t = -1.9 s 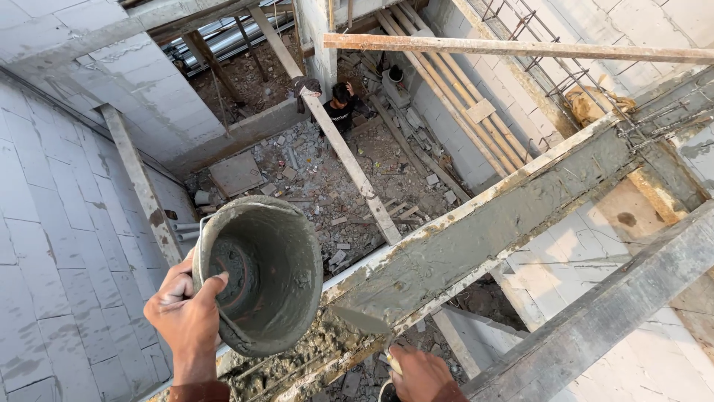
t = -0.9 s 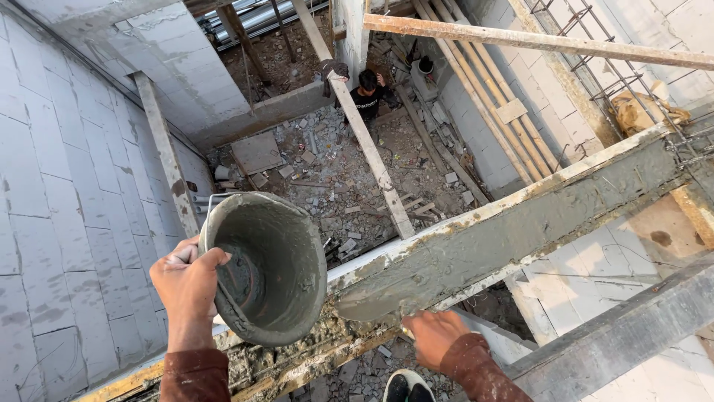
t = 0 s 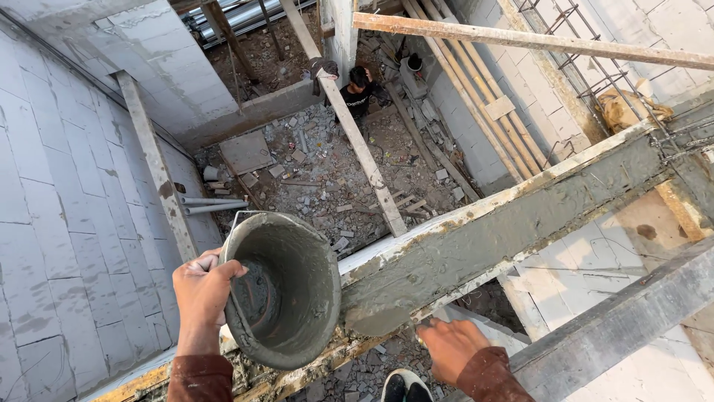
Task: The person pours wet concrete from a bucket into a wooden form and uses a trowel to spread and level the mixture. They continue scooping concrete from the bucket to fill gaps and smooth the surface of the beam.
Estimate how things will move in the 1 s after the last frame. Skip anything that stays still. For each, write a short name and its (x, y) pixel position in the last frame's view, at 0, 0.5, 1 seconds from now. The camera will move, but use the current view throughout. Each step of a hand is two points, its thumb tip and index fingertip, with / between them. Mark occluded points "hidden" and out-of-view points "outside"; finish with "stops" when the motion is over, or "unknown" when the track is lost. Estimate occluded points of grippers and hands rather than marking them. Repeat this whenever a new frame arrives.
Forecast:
masonry trowel: (386, 317) (396, 321) (393, 297)
right hand: (437, 360)/(421, 335) (446, 363)/(441, 344) (425, 327)/(429, 318)

